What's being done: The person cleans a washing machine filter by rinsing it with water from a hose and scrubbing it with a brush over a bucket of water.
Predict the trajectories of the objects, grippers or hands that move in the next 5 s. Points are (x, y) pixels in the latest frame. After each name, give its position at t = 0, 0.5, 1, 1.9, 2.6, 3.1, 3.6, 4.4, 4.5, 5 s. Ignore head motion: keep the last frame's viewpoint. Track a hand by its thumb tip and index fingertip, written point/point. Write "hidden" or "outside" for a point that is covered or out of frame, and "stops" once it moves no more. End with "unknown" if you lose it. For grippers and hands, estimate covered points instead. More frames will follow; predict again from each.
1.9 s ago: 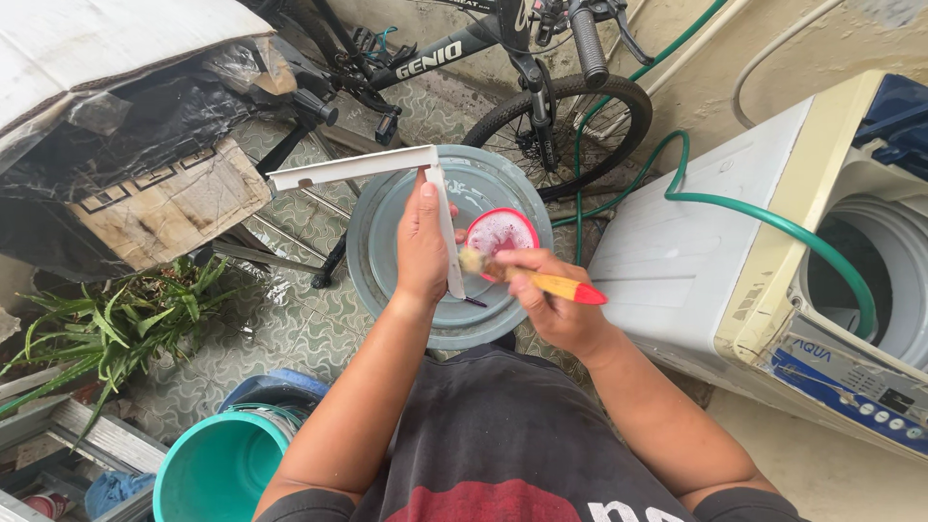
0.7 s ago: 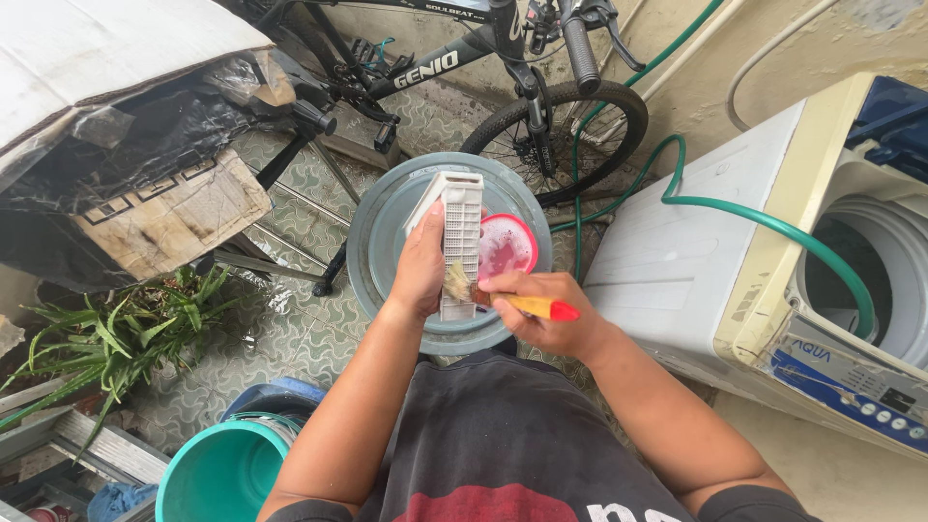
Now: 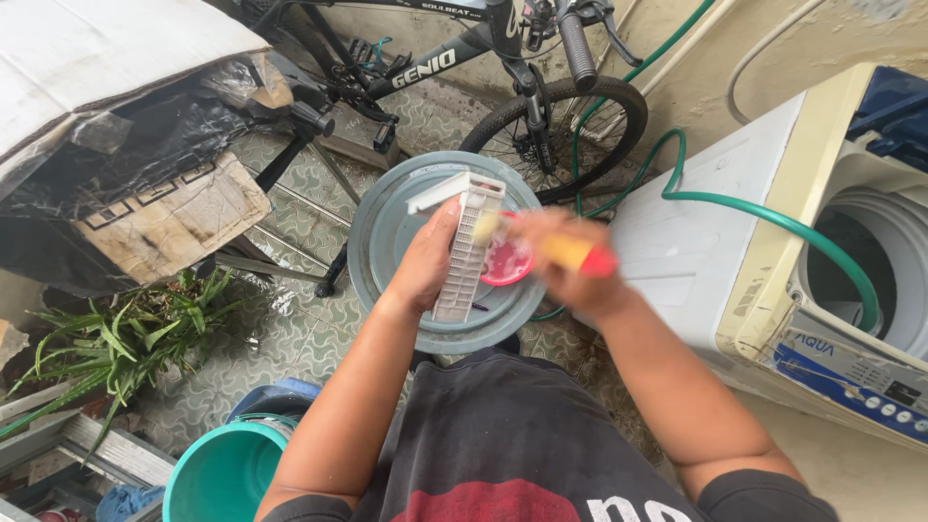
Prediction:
white plastic washing machine filter: (468, 235) (474, 234) (466, 238) (470, 234) (479, 232) (471, 230) (449, 215) (469, 232) (455, 248) (433, 243)
paintbrush with yellow and red handle: (548, 244) (510, 295) (536, 251) (533, 242) (529, 281) (526, 261) (507, 291) (590, 227) (579, 227) (528, 269)
left hand: (453, 205)/(486, 194) (454, 208)/(484, 197) (449, 207)/(482, 198) (455, 203)/(486, 197) (463, 203)/(490, 191) (451, 204)/(481, 195) (434, 211)/(448, 203) (440, 252)/(473, 239) (424, 247)/(448, 216) (449, 234)/(453, 204)
right hand: (514, 271)/(514, 272) (502, 289)/(493, 276) (527, 232)/(520, 222) (503, 259)/(502, 255) (505, 260)/(516, 267) (499, 286)/(502, 288) (496, 294)/(495, 277) (560, 227)/(560, 216) (549, 234)/(543, 224) (505, 268)/(500, 254)

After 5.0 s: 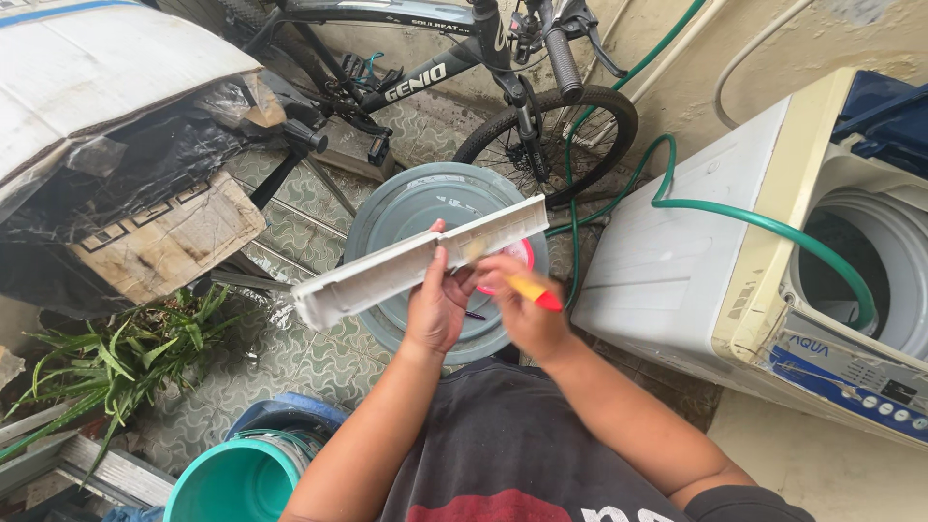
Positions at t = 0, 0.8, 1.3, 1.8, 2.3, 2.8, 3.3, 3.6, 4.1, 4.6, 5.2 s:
white plastic washing machine filter: (423, 258) (421, 252) (437, 275) (444, 272) (444, 270) (455, 279) (451, 262) (462, 296) (449, 293) (446, 286) (442, 282)
paintbrush with yellow and red handle: (518, 280) (526, 255) (528, 266) (523, 258) (523, 256) (565, 236) (549, 248) (555, 242) (557, 280) (533, 299) (532, 286)
left hand: (438, 249)/(442, 218) (458, 243)/(444, 210) (504, 270)/(466, 233) (505, 269)/(468, 231) (497, 264)/(460, 229) (499, 277)/(468, 234) (505, 316)/(491, 228) (395, 347)/(477, 236) (491, 307)/(468, 253) (489, 295)/(463, 246) (480, 291)/(453, 245)
right hand: (495, 280)/(489, 266) (508, 252)/(497, 240) (504, 254)/(501, 244) (500, 255)/(482, 252) (498, 253)/(479, 250) (563, 222)/(538, 229) (540, 243)/(529, 245) (551, 238)/(533, 246) (538, 275)/(537, 265) (515, 288)/(514, 273) (518, 275)/(519, 258)

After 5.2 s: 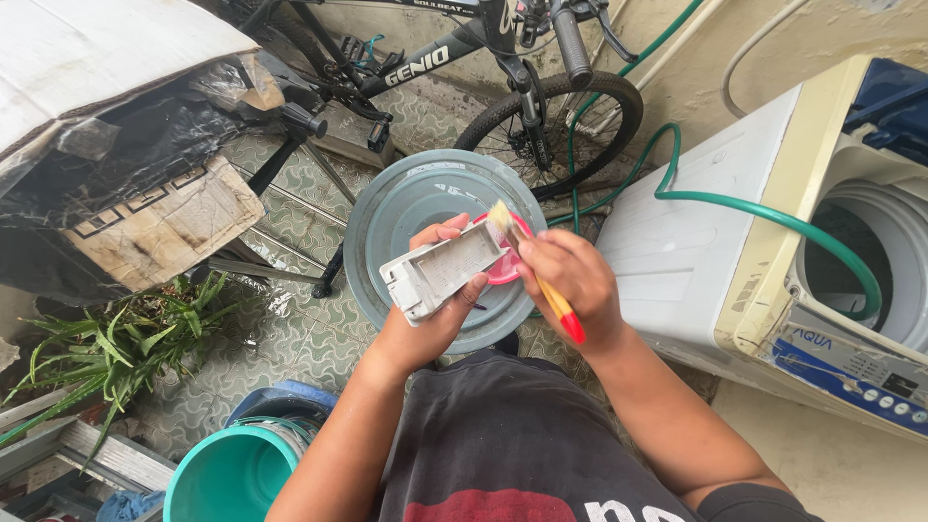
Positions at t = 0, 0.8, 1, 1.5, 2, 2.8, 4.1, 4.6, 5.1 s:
white plastic washing machine filter: (444, 268) (439, 267) (434, 268) (442, 271) (465, 277) (452, 276) (441, 265) stops
paintbrush with yellow and red handle: (536, 274) (518, 283) (524, 274) (528, 277) (528, 264) (531, 254) (520, 272) (551, 241) (539, 248)
left hand: (483, 278)/(456, 230) (479, 276)/(452, 230) (476, 275)/(450, 227) (483, 279)/(456, 232) (498, 304)/(484, 253) (487, 288)/(464, 238) (479, 278)/(459, 229) (483, 285)/(462, 234) (486, 280)/(462, 232)
right hand: (522, 262)/(524, 245) (506, 280)/(497, 254) (504, 260)/(506, 243) (508, 262)/(511, 243) (507, 265)/(508, 244) (515, 259)/(518, 243) (506, 274)/(495, 248) (532, 237)/(518, 230) (514, 243)/(514, 240)

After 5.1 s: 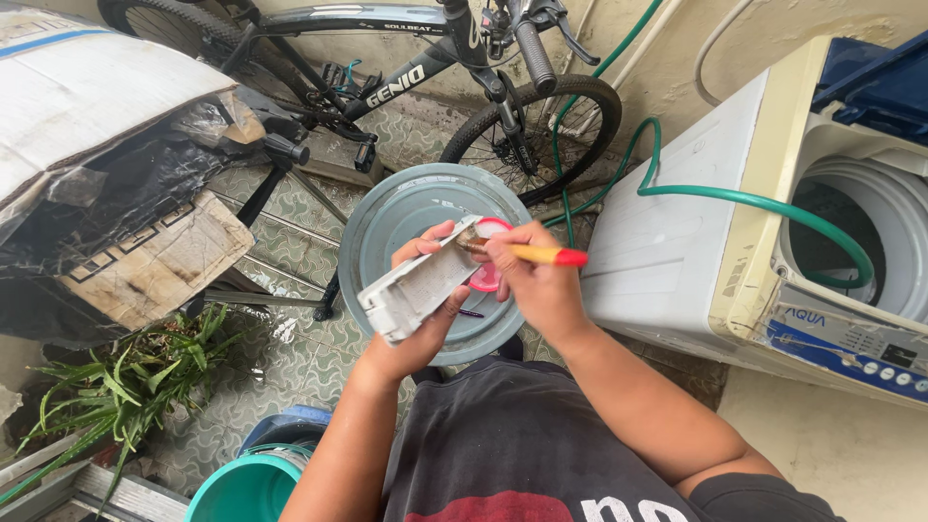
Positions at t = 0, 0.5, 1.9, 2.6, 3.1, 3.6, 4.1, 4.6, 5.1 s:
white plastic washing machine filter: (422, 283) (417, 279) (444, 269) (438, 264) (430, 262) (436, 269) (449, 268) stops
paintbrush with yellow and red handle: (522, 252) (514, 248) (518, 278) (497, 328) (514, 296) (526, 278) (541, 278) (560, 279) (517, 288)
left hand: (470, 289)/(440, 244) (457, 287)/(429, 240) (466, 279)/(442, 234) (454, 282)/(438, 235) (463, 281)/(459, 239) (460, 290)/(462, 241) (459, 290)/(458, 240) (435, 276)/(455, 230) (440, 282)/(462, 231)
right hand: (496, 250)/(497, 247) (500, 246)/(495, 254) (495, 269)/(497, 249) (481, 313)/(478, 300) (489, 290)/(490, 270) (500, 266)/(502, 259) (516, 261)/(516, 256) (536, 266)/(538, 255) (503, 279)/(503, 264)

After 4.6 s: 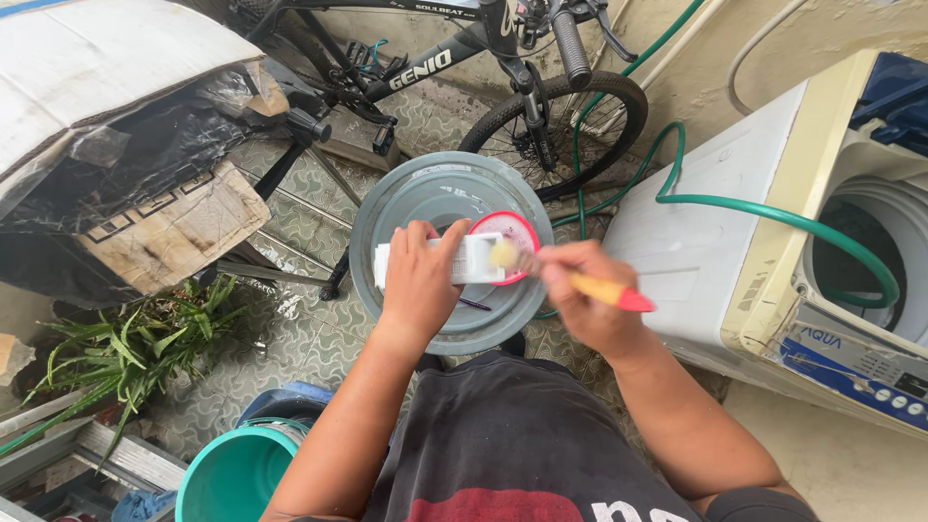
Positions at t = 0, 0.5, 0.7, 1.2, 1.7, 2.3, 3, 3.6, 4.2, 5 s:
paintbrush with yellow and red handle: (571, 280) (528, 284) (527, 286) (520, 273) (523, 263) (531, 264) (585, 230) (539, 261) stops
left hand: (444, 269)/(467, 224) (448, 276)/(473, 226) (450, 283)/(472, 229) (466, 286)/(470, 233) (463, 287)/(469, 233) (460, 289)/(467, 234) (458, 291)/(462, 233) (460, 288)/(469, 235) (461, 291)/(468, 235) (469, 292)/(470, 235)
right hand: (548, 265)/(550, 254) (512, 276)/(514, 261) (514, 288)/(512, 273) (502, 276)/(500, 256) (509, 263)/(506, 242) (510, 267)/(505, 245) (565, 229)/(559, 218) (514, 271)/(509, 249) (511, 272)/(503, 259) (514, 267)/(512, 249)

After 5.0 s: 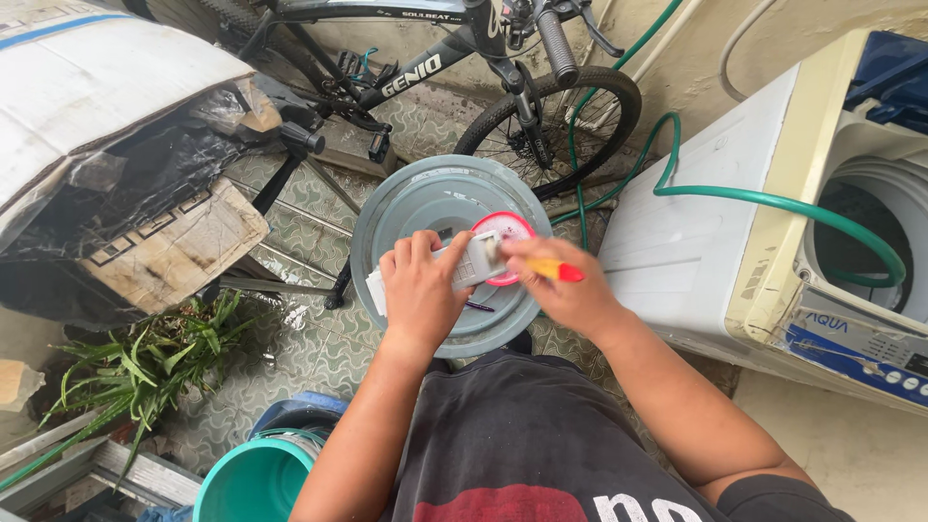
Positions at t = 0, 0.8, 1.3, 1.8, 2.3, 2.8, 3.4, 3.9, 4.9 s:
white plastic washing machine filter: (455, 264) (456, 261) (456, 253) (464, 254) (323, 271) (285, 281) (351, 258) (383, 222) (610, 244)
paintbrush with yellow and red handle: (535, 264) (531, 257) (536, 261) (508, 295) (546, 282) (503, 251) (503, 258) stops
green garden hose: (754, 197) (754, 197) (754, 197) (754, 197) (754, 197) (754, 197) (754, 197) (754, 197) (760, 264)
left hand: (468, 292)/(468, 234) (474, 282)/(468, 225) (472, 278)/(458, 220) (469, 267)/(453, 230) (327, 258)/(315, 241) (279, 287)/(243, 265) (311, 252)/(331, 229) (378, 217)/(380, 202) (603, 260)/(600, 223)
right hand: (512, 266)/(509, 248) (499, 252)/(516, 249) (509, 251)/(515, 258) (484, 294)/(492, 277) (536, 281)/(533, 281) (499, 248)/(508, 247) (522, 330)/(537, 324) (540, 369)/(541, 363) (873, 303)/(878, 321)

